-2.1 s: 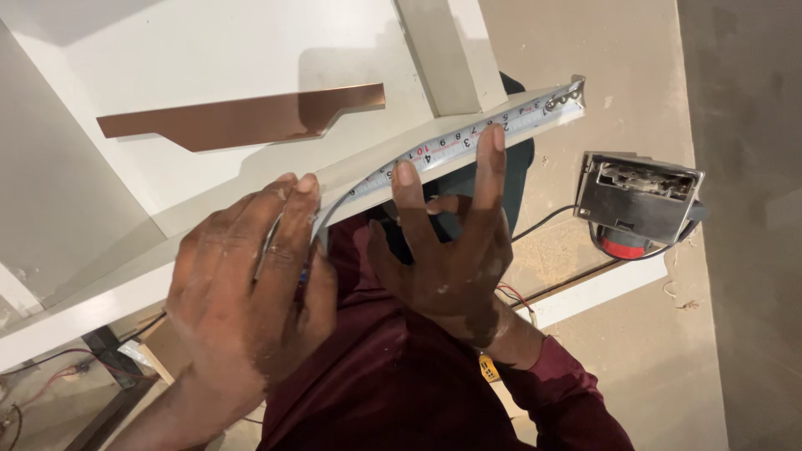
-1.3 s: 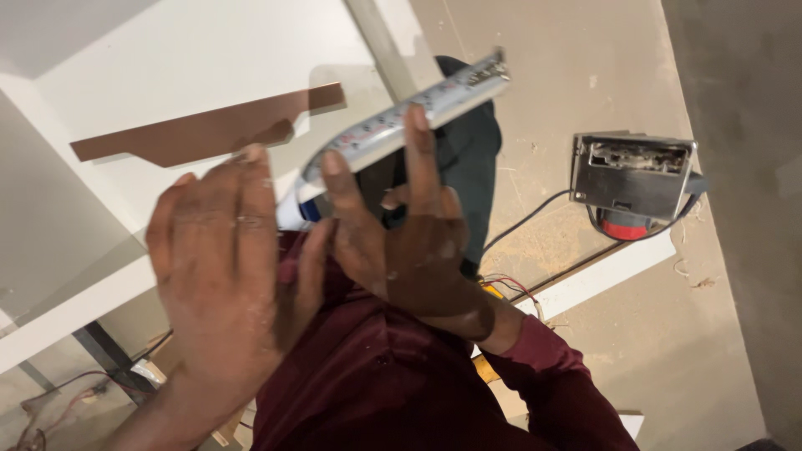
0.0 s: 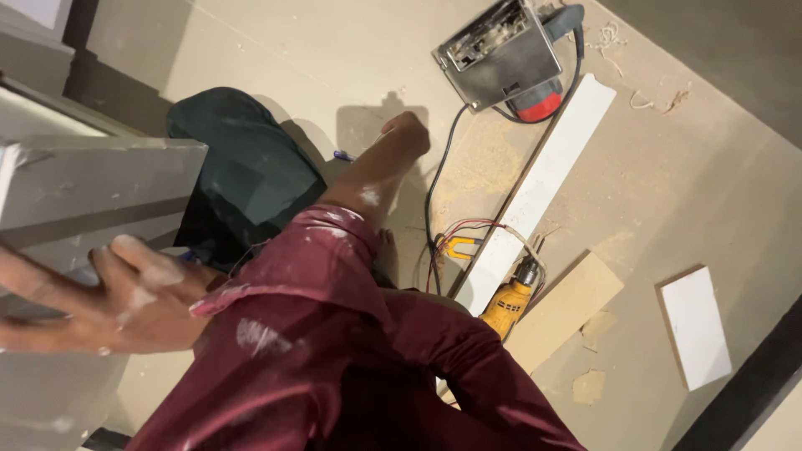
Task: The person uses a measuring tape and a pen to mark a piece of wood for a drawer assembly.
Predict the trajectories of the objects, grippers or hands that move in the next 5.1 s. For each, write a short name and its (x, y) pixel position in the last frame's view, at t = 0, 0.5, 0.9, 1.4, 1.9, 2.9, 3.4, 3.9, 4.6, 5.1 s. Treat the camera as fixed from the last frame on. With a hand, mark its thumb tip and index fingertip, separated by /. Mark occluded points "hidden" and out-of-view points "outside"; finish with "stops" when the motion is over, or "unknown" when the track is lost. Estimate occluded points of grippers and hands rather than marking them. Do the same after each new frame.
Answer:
blue tape measure with steel blade: (88, 272) (31, 266) outside outside (34, 191) outside (15, 187) (44, 182) (14, 190) (20, 190)
blue ballpoint pen: (343, 157) (339, 161) (438, 154) (635, 140) (112, 245) (277, 362) (322, 350) (336, 380) (337, 347) (333, 342)
left hand: (95, 299)/(100, 312) (67, 269)/(89, 283) (96, 290)/(95, 268) outside outside outside outside outside outside outside
right hand: (281, 235)/(248, 210) (327, 236)/(308, 206) (304, 248)/(287, 216) (130, 294)/(24, 288) (122, 237)/(4, 237) (45, 292)/outside (77, 304)/outside (92, 337)/(1, 310) (79, 330)/outside (77, 299)/(4, 221)

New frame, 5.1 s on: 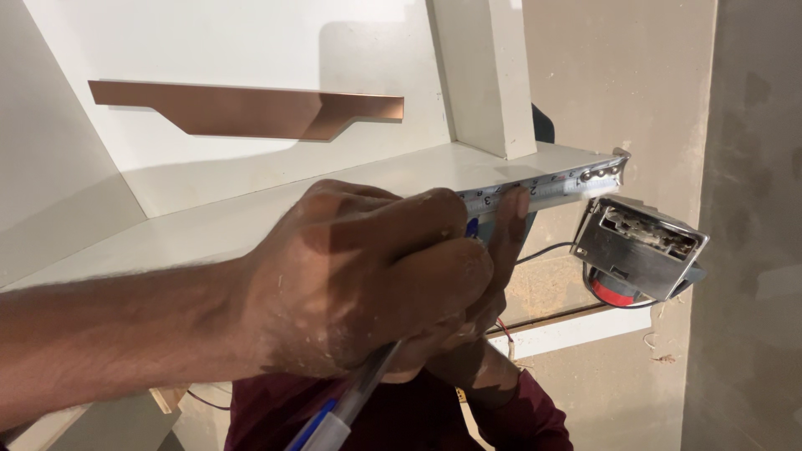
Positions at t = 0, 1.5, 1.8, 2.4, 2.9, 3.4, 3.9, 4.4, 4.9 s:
blue ballpoint pen: (373, 370) (381, 363) (381, 363) (375, 364) (376, 365) (372, 366) (372, 353) (445, 317) (384, 336)
left hand: (510, 280)/(439, 291) (517, 309)/(434, 304) (497, 291)/(439, 295) (515, 304)/(453, 295) (505, 313)/(448, 287) (505, 313)/(437, 293) (506, 284)/(477, 257) (459, 202)/(466, 174) (453, 196)/(442, 189)
right hand: (381, 277)/(480, 234) (353, 321)/(431, 286) (354, 318)/(430, 285) (355, 315)/(429, 279) (355, 311)/(428, 273) (357, 302)/(426, 265) (351, 297)/(422, 257) (382, 269)/(460, 215) (415, 279)/(487, 241)

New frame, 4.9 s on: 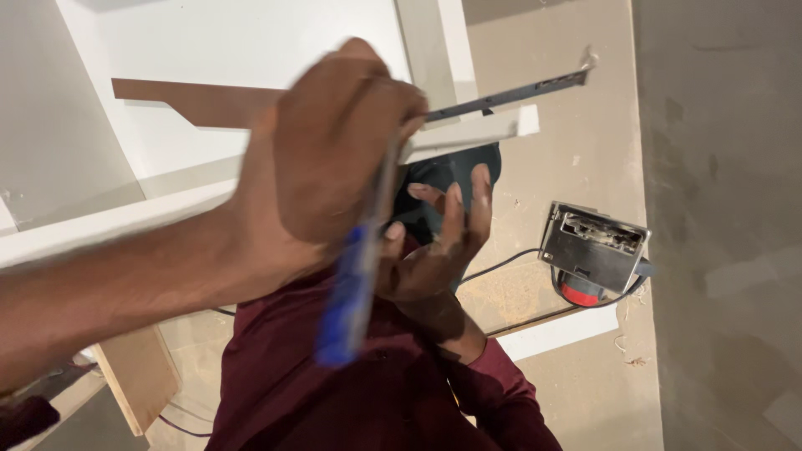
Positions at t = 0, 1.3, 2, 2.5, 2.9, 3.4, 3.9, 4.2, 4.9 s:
blue tape measure with steel blade: (451, 111) (289, 290) (147, 285) (147, 280) (178, 278) (205, 269) (226, 269) (218, 270) (228, 268)
blue ballpoint pen: (370, 238) outside outside outside outside outside outside outside outside
left hand: (423, 118)/(414, 110) outside outside outside outside outside outside outside outside
right hand: (393, 218)/(451, 182) (330, 298)/(333, 309) (300, 235)/(344, 252) (317, 227)/(361, 250) (327, 246)/(371, 264) (357, 235)/(394, 241) (396, 231)/(433, 243) (379, 232)/(420, 243) (405, 229)/(447, 244)

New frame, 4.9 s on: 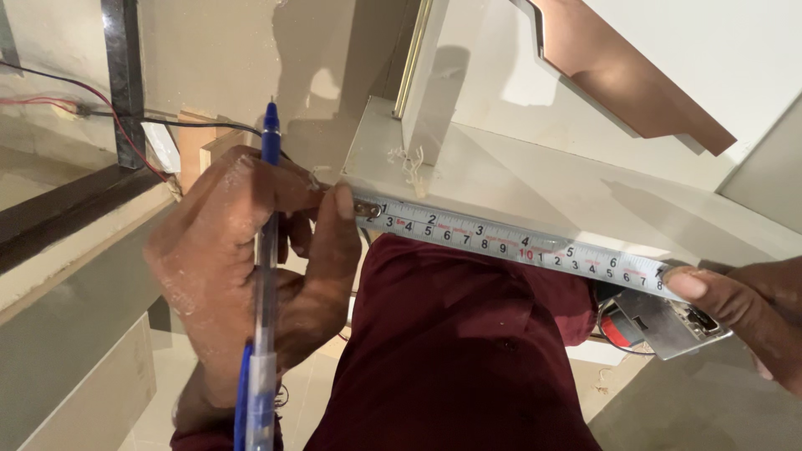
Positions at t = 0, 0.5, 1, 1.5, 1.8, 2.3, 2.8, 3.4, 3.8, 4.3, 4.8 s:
blue tape measure with steel blade: (536, 251) (541, 261) (564, 265) (579, 272) (586, 274) (596, 278) (599, 280) (609, 278) (617, 277) (619, 314) (621, 339)
blue ballpoint pen: (266, 286) (240, 340) (336, 355) (372, 352) (377, 355) (384, 350) (388, 356) (391, 354) (393, 354) (85, 393) (328, 417)
left hand: (346, 180)/(310, 206) (380, 249)/(368, 256) (413, 272)/(404, 276) (417, 274)/(410, 265) (426, 268)/(418, 265) (423, 262)/(420, 269) (423, 263)/(436, 272) (416, 267)/(436, 269) (404, 272)/(418, 272) (208, 425)/outside (448, 289)/(439, 259)
right hand: (679, 289)/(675, 308) (682, 288)/(679, 303) (685, 294)/(675, 305) (678, 298)/(668, 308) (680, 298)/(668, 309) (677, 296)/(669, 307) (675, 281)/(666, 294) (681, 279)/(671, 297) (686, 279)/(675, 298) (634, 392)/(632, 371) (678, 276)/(650, 291)

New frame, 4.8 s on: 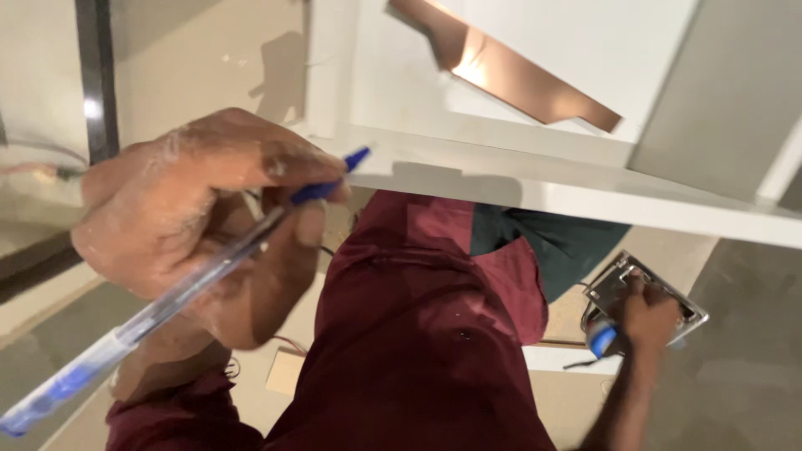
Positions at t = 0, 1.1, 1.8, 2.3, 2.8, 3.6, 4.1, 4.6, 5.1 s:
blue tape measure with steel blade: (601, 338) hidden (625, 313) stops
blue ballpoint pen: (200, 278) (504, 77) outside (538, 220) (617, 234) (657, 249) (659, 241) (660, 238) (645, 240)
copper drawer handle: (504, 73) (504, 92) outside (563, 190) (629, 205) (671, 222) (670, 218) (673, 217) (665, 216)
left hand: (297, 198)/(272, 164) (484, 119)/(524, 70) (593, 82)/(604, 7) (549, 227)/(575, 165) (662, 223)/(643, 187) (672, 245)/(700, 196) (684, 239)/(684, 194) (687, 243)/(684, 193) (676, 241)/(673, 192)
right hand: (638, 266)/(620, 286) (526, 275)/(535, 279) (606, 278)/(598, 275) (714, 259)/(705, 256) (796, 253)/outside (785, 248)/(790, 227) (783, 244)/(791, 223) stops

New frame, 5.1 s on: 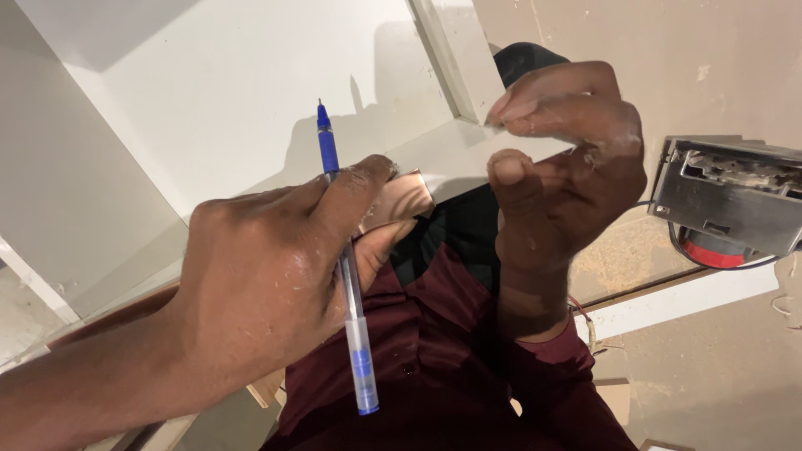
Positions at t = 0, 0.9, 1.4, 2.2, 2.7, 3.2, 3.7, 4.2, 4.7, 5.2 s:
blue ballpoint pen: (346, 263) (349, 259) (349, 250) (349, 246) (333, 323) (381, 354) outside (776, 297) (707, 260) (623, 322)
copper drawer handle: (382, 207) (385, 202) (386, 198) (165, 288) (164, 296) (168, 291) (157, 289) (149, 289) (168, 308) (183, 302)
left hand: (404, 232)/(374, 175) (406, 226)/(380, 170) (399, 220)/(379, 161) (368, 216)/(362, 168) (366, 218)/(360, 178) (380, 222)/(362, 162) (380, 218)/(365, 168) (386, 213)/(365, 163) (384, 249)/(371, 186) (379, 248)/(376, 193)
right hand: (495, 166)/(535, 114) (498, 163)/(534, 110) (500, 160)/(534, 108) (347, 323)/(355, 283) (298, 376)/(284, 346) (384, 450)/(401, 396) outside (768, 329)/outside (711, 264)/(765, 241) (579, 354)/(558, 265)

